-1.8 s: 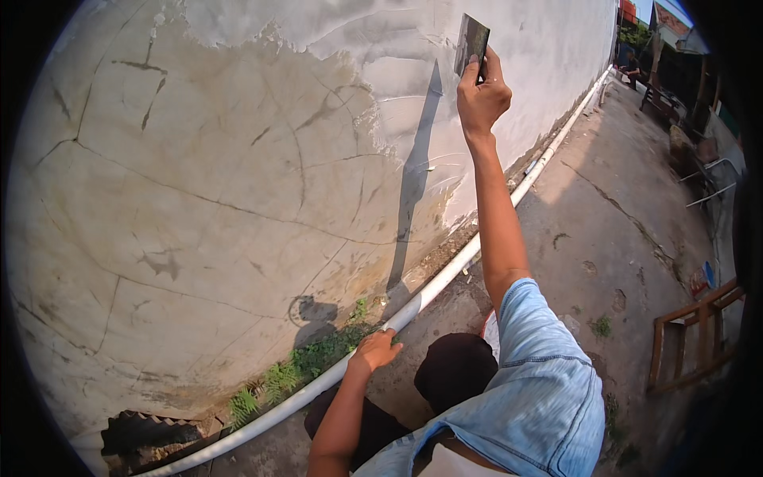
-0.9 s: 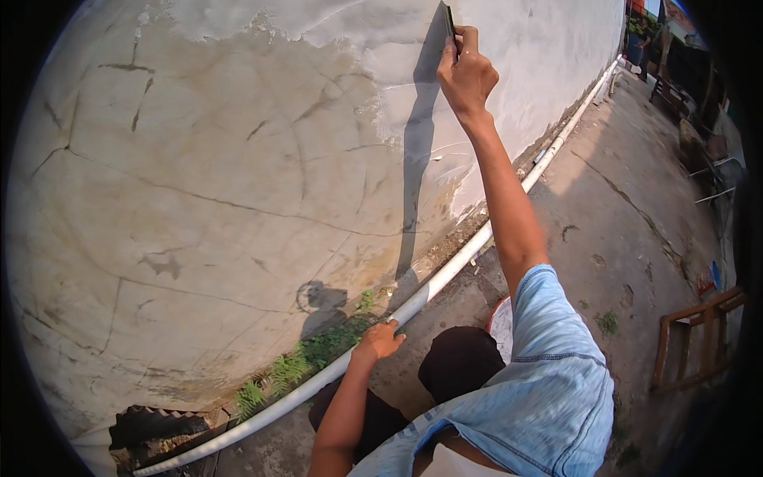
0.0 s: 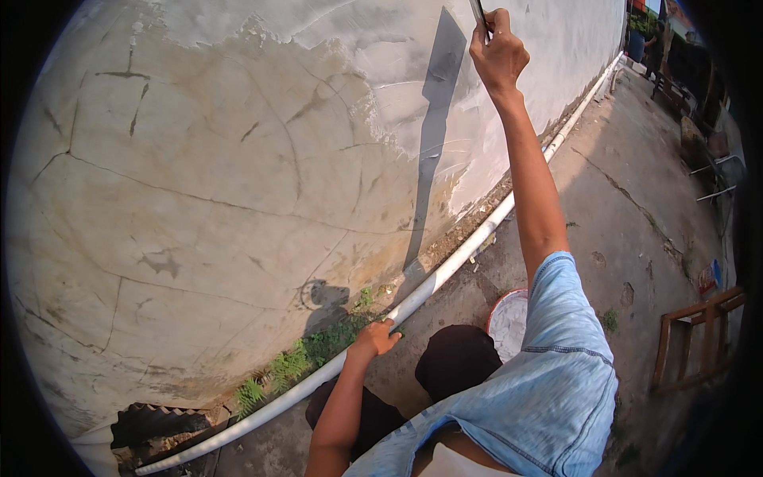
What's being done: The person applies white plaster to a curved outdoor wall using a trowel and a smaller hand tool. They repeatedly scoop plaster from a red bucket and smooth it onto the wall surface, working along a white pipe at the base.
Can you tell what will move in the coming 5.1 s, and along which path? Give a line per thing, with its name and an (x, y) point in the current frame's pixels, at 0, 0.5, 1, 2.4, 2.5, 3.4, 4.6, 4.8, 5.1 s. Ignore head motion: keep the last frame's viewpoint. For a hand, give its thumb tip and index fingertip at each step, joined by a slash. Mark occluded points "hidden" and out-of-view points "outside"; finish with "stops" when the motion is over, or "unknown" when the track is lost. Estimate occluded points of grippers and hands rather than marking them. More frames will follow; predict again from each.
flat rectangular metal plastering scraper: (479, 17) (467, 20) (418, 92) (317, 235) (322, 225) (412, 175) (498, 170) (504, 168) (493, 150)
left hand: (400, 335)/(391, 323) (399, 335)/(390, 323) (400, 334)/(390, 323) (415, 335)/(408, 325) (414, 335)/(407, 323) (463, 334)/(464, 331) (418, 345)/(410, 329) stops
right hand: (480, 21)/(486, 19) (475, 33)/(480, 28) (449, 103)/(446, 94) (316, 239)/(329, 230) (328, 228)/(342, 217) (415, 192)/(426, 189) (495, 173)/(502, 166) (500, 172)/(505, 166) (492, 158)/(494, 149)

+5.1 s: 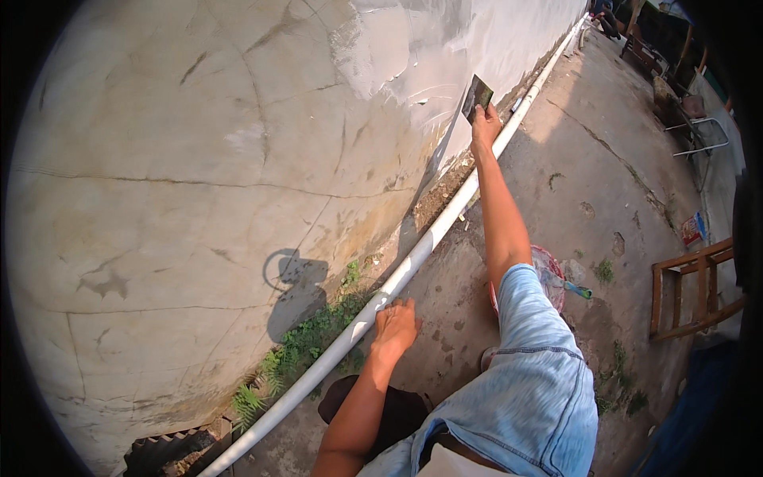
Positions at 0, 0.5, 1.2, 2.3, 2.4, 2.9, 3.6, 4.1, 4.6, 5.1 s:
flat rectangular metal plastering scraper: (478, 98) (387, 156) (417, 144) (482, 106) (475, 101) (374, 100) (438, 64) (454, 47) (303, 80) (237, 109)
right hand: (477, 106)/(479, 96) (408, 174)/(401, 148) (423, 156)/(428, 142) (482, 109)/(482, 101) (478, 101)/(476, 93) (381, 135)/(381, 100) (439, 75)/(439, 60) (449, 65)/(451, 47) (340, 99)/(335, 60) (261, 145)/(239, 106)

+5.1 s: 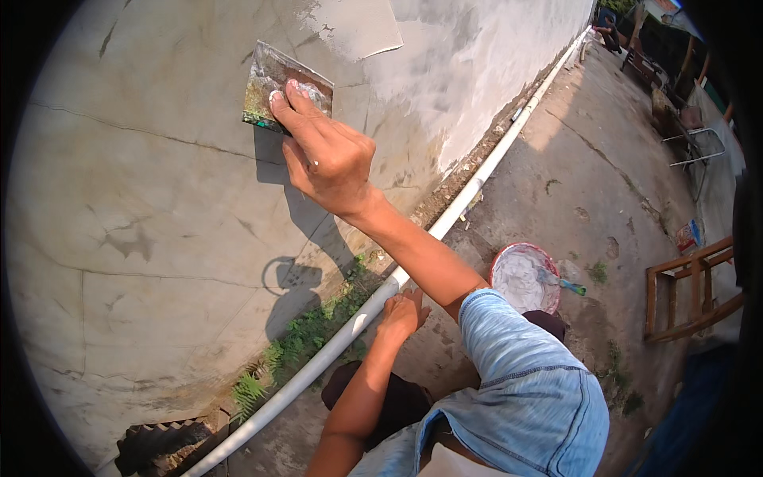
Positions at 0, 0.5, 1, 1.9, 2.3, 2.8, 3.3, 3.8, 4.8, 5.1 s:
flat rectangular metal plastering scraper: (286, 91) (434, 38) (424, 21) (239, 41) outside (219, 45) (192, 57) (354, 32) (330, 154) (404, 84)
right hand: (301, 125)/(291, 88) (435, 49)/(442, 32) (419, 40)/(429, 16) (247, 87)/(230, 56) (441, 2)/outside (286, 59)/(261, 21) (261, 75)/(224, 36) (344, 59)/(352, 23) (332, 165)/(341, 153) (389, 108)/(403, 97)

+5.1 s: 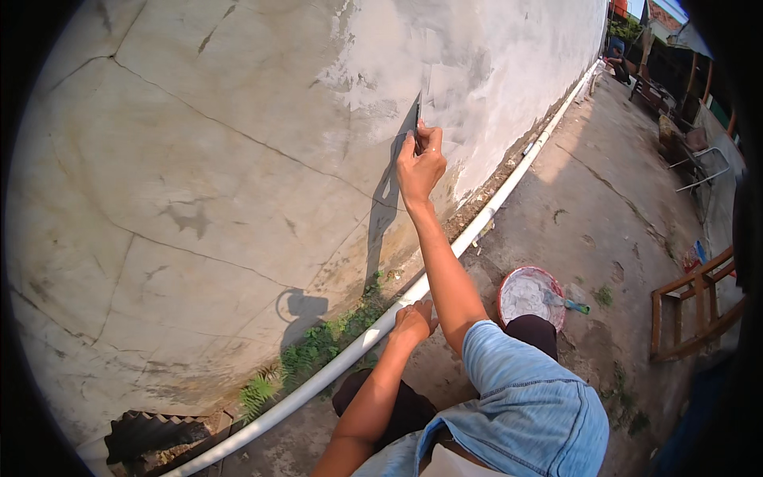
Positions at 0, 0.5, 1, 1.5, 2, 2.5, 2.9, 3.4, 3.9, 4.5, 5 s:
flat rectangular metal plastering scraper: (418, 120) (433, 95) (463, 30) outside (236, 126) (331, 53) (449, 67) (354, 85) (310, 157) (283, 213) (423, 171)
right hand: (407, 140)/(418, 131) (421, 111)/(430, 109) (464, 47)/(475, 43) outside (263, 127)/(228, 110) (336, 71)/(330, 35) (436, 82)/(444, 61) (343, 130)/(341, 95) (345, 182)/(335, 150) (315, 231)/(297, 216) (441, 177)/(441, 173)

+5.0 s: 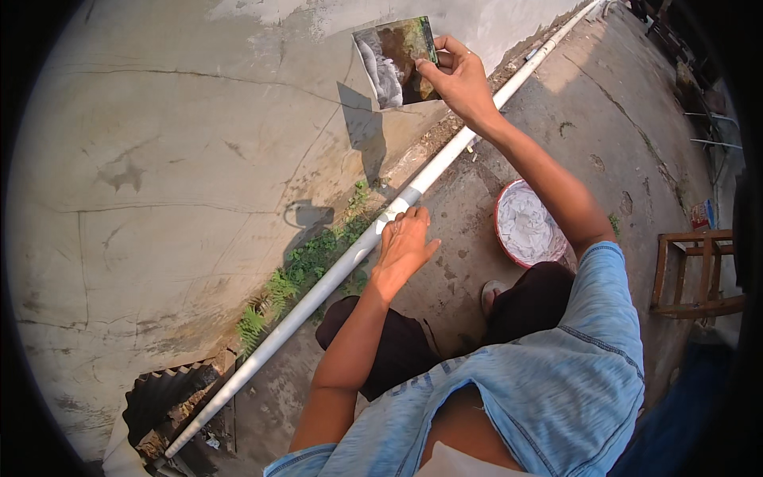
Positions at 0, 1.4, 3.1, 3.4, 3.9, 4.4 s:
flat rectangular metal plastering scraper: (397, 62) (413, 213) (418, 222) (412, 224) (480, 203) (529, 209)
small putty knife with blue-green handle: hidden (557, 230) (521, 228) (531, 222) (578, 213) (563, 215)
left hand: (439, 243)/(425, 223) (397, 223)/(400, 223) (400, 227)/(405, 225) (398, 228)/(398, 218) (468, 190)/(470, 187) (521, 197)/(527, 200)
right hand: (420, 68)/(421, 63) (567, 239)/(569, 228) (523, 238)/(526, 229) (541, 228)/(539, 229) (589, 222)/(581, 219) (571, 226)/(570, 221)

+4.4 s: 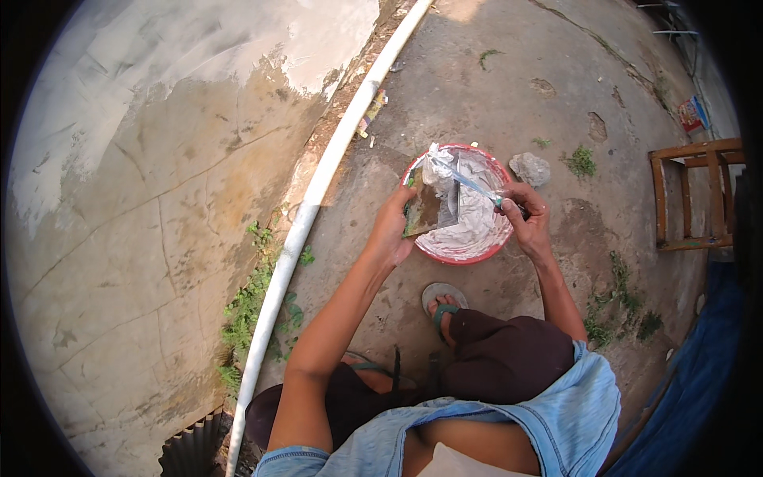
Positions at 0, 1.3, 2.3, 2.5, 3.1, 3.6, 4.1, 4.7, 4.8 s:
flat rectangular metal plastering scraper: (432, 197) (424, 161) (405, 170) (397, 169) (398, 161) (347, 165) (293, 133) (63, 139) hidden
small putty knife with blue-green handle: (483, 192) (522, 209) (504, 230) (501, 235) (521, 251) stops
left hand: (413, 187)/(427, 185) (396, 150)/(411, 135) (378, 164)/(380, 151) (374, 168)/(374, 156) (391, 175)/(388, 162) (351, 183)/(345, 175) (331, 261)/(328, 255) (307, 288)/(305, 280) (308, 289)/(305, 279)
right hand: (500, 203)/(499, 194) (532, 221)/(536, 214) (522, 232)/(531, 242) (518, 239)/(527, 235) (502, 197)/(503, 178) (368, 181)/(351, 191) (309, 139)/(306, 128) (61, 141)/(69, 125) unknown

